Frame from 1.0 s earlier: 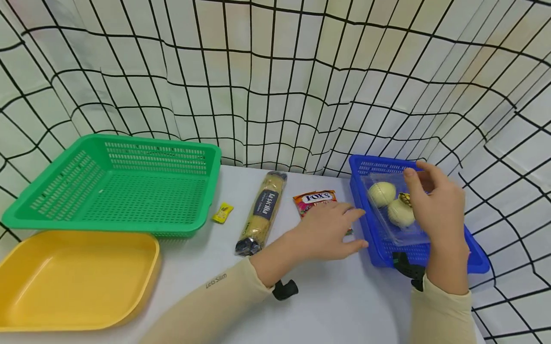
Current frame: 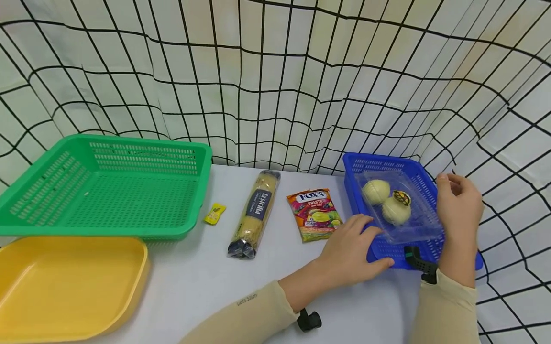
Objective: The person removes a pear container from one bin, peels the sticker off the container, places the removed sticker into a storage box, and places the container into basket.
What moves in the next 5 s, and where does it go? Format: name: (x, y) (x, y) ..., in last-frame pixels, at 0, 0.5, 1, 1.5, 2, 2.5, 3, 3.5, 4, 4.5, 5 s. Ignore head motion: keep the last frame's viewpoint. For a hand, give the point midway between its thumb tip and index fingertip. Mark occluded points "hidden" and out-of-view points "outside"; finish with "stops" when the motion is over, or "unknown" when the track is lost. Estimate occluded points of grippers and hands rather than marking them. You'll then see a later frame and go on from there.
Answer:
clear plastic container of pears: (398, 205) (398, 205) (395, 204) (392, 200) (392, 197) (395, 193) (402, 189) (408, 186) (398, 185) (383, 194) (367, 199)
black and yellow fruit sticker: (402, 198) (402, 198) (398, 197) (393, 192) (392, 189) (395, 186) (403, 180) (409, 174) (397, 171) (380, 175) (364, 179)
left hand: (375, 245) (371, 245) (370, 244) (370, 244) (370, 243) (367, 236) (364, 222) (356, 202) (334, 174) (312, 158) (298, 164)
right hand: (435, 173) (419, 185) (408, 204) (405, 203) (407, 201) (409, 197) (423, 194) (433, 187) (424, 182) (410, 185) (395, 187)

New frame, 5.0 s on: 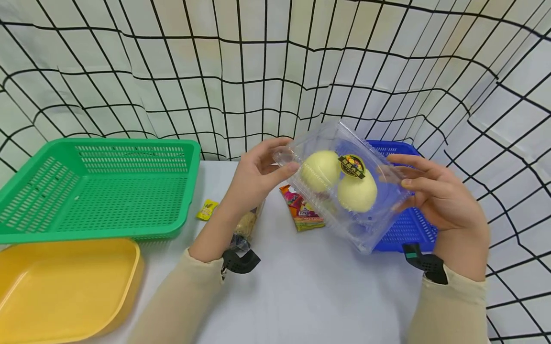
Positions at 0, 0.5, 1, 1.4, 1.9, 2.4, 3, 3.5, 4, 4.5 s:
clear plastic container of pears: (345, 186) (326, 202) (303, 218) (294, 236) (291, 256) (292, 260) stops
black and yellow fruit sticker: (351, 166) (333, 186) (315, 202) (302, 222) (295, 241) (296, 245) stops
left hand: (284, 155) (266, 183) (250, 210) (241, 236) (240, 265) (241, 271) stops
right hand: (384, 173) (363, 181) (337, 191) (318, 203) (310, 214) (307, 219) (303, 210) (286, 226) (279, 230) (276, 232)

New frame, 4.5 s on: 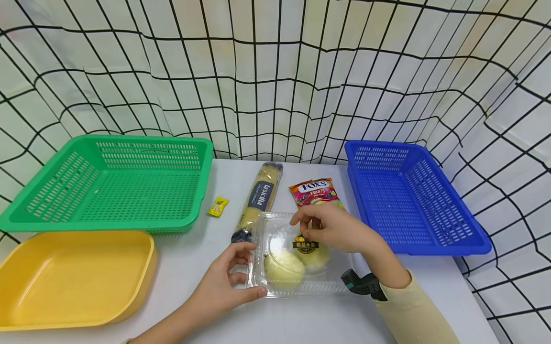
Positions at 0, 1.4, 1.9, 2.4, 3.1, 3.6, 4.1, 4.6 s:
clear plastic container of pears: (305, 255) (303, 254) (292, 243) stops
black and yellow fruit sticker: (306, 245) (303, 225) (299, 213) (278, 194) (205, 183) (143, 191) (101, 218) (73, 244)
left hand: (251, 267) (251, 266) (233, 256) (178, 242) (58, 249) (13, 264) (6, 279) (7, 279)
right hand: (286, 229) (291, 212) (291, 207) (269, 188) (198, 180) (143, 189) (103, 216) (75, 240)

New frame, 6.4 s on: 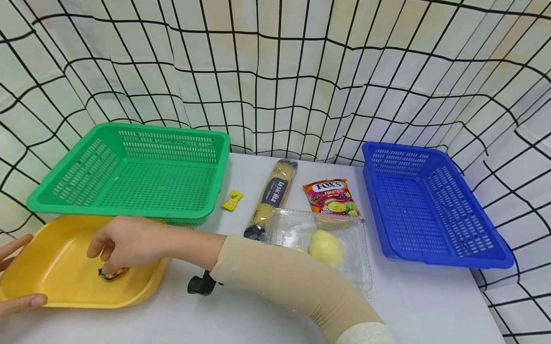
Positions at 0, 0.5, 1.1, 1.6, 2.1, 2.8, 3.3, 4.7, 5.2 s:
right hand: (90, 265) (94, 262) (134, 256) (200, 245) (273, 230) (352, 244) (355, 257) (352, 265) (353, 266)

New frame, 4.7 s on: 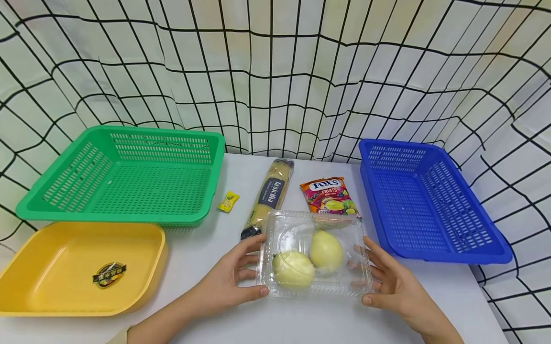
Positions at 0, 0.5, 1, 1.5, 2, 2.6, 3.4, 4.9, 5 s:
clear plastic container of pears: (314, 254) (315, 255) (305, 250) (290, 238) (266, 221) (218, 193) (159, 159) (129, 168) (129, 171)
left hand: (258, 261) (257, 259) (247, 258) (230, 246) (206, 229) (161, 201) (101, 167) (73, 170) (76, 173)
right hand: (351, 264) (352, 265) (349, 262) (337, 248) (320, 228) (277, 199) (220, 161) (167, 167) (166, 168)

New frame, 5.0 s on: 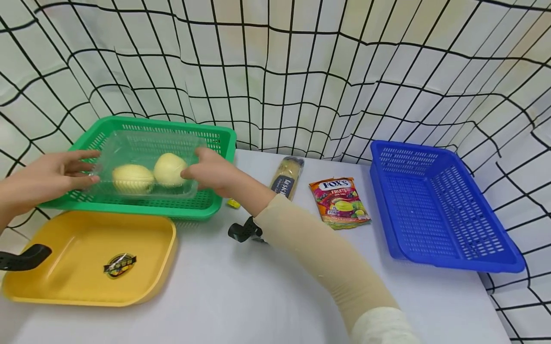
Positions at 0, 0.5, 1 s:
left hand: (90, 164) (94, 166) (99, 156)

